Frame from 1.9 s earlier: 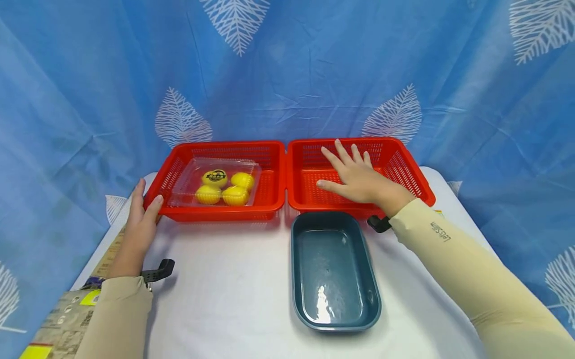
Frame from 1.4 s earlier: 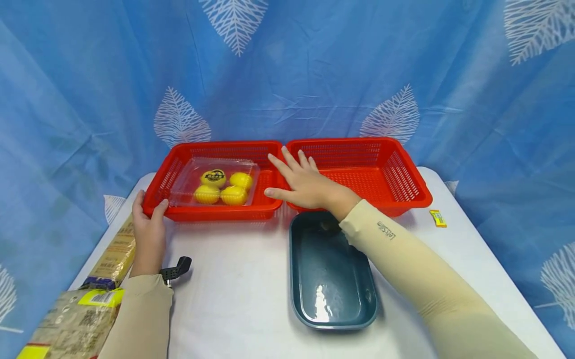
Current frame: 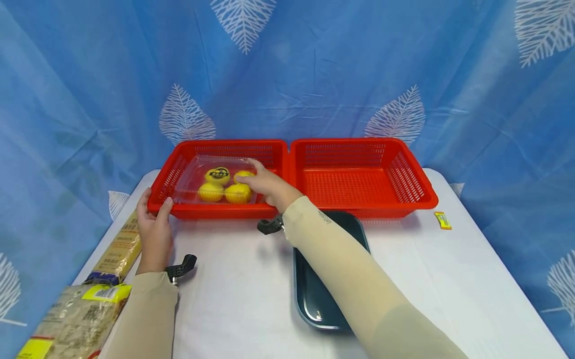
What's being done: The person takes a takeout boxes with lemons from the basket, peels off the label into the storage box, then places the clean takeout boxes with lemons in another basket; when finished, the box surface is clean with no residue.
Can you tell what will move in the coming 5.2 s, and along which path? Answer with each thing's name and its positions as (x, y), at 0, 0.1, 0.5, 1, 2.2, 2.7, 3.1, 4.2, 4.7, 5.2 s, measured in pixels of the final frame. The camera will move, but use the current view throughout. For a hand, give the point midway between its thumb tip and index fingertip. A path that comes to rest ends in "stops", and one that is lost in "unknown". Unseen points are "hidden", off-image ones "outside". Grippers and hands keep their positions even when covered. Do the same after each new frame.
clear plastic takeout box of lemons: (219, 182) (219, 182) (219, 181) (219, 181) (213, 177) (212, 170) (213, 169) (216, 179) (215, 189) (212, 206)
round black and yellow label sticker: (219, 174) (219, 174) (219, 174) (219, 174) (216, 167) (218, 158) (219, 156) (219, 166) (221, 177) (217, 192)
right hand: (242, 168) (241, 169) (242, 172) (243, 174) (242, 170) (246, 165) (249, 162) (257, 169) (261, 180) (260, 193)

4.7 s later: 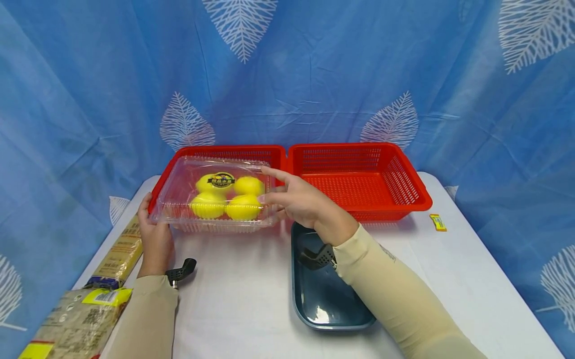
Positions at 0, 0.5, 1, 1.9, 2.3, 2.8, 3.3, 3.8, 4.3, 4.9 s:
clear plastic takeout box of lemons: (215, 192) (213, 209) (213, 232) (231, 263) stops
round black and yellow label sticker: (221, 181) (217, 195) (217, 214) (230, 248) stops
right hand: (259, 183) (259, 195) (263, 213) (273, 245) (272, 248) (267, 248) (263, 249) (262, 248) (265, 248) (265, 244)

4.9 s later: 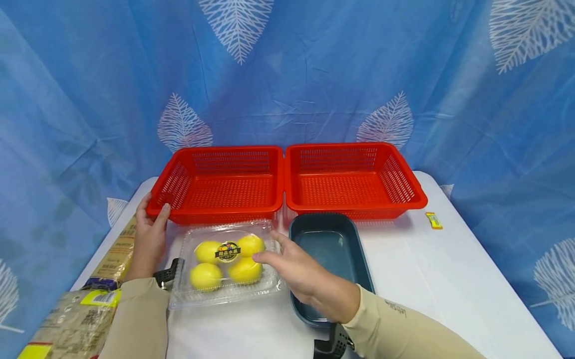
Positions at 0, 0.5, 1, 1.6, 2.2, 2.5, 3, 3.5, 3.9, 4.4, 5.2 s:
round black and yellow label sticker: (228, 251) (228, 251) (228, 251) (228, 251) (228, 251) (226, 250) (226, 252) (226, 254) (226, 269) (275, 251) (323, 254)
left hand: (158, 199) (165, 205) (195, 239) (198, 252) stops

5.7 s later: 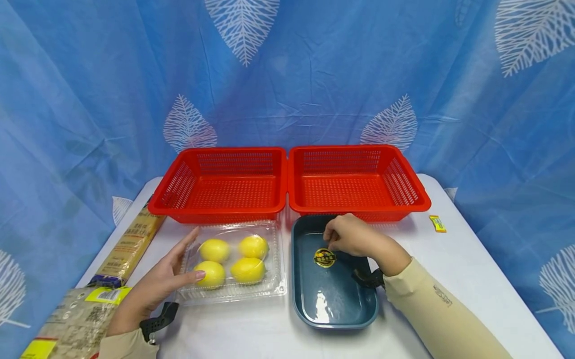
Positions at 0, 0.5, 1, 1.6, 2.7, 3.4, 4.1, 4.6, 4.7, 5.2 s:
clear plastic takeout box of lemons: (232, 261) (232, 261) (232, 261) hidden hidden (232, 261) (227, 258) (242, 222) (250, 211) (286, 184)
right hand: (330, 246) (333, 234) (364, 208) (379, 209) (396, 202) stops

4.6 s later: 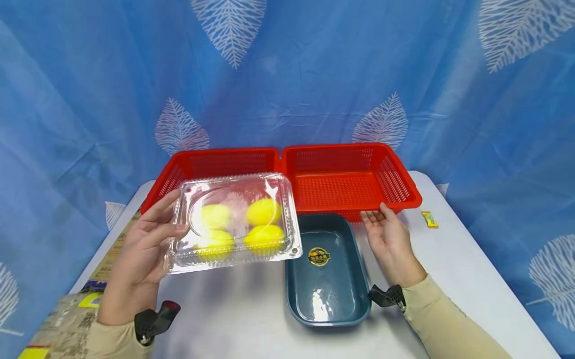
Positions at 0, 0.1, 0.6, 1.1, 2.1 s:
clear plastic takeout box of lemons: (234, 223) (241, 212) (276, 184) (319, 170) (344, 178)
left hand: (183, 204) (190, 195) (227, 168) (273, 151) (316, 155)

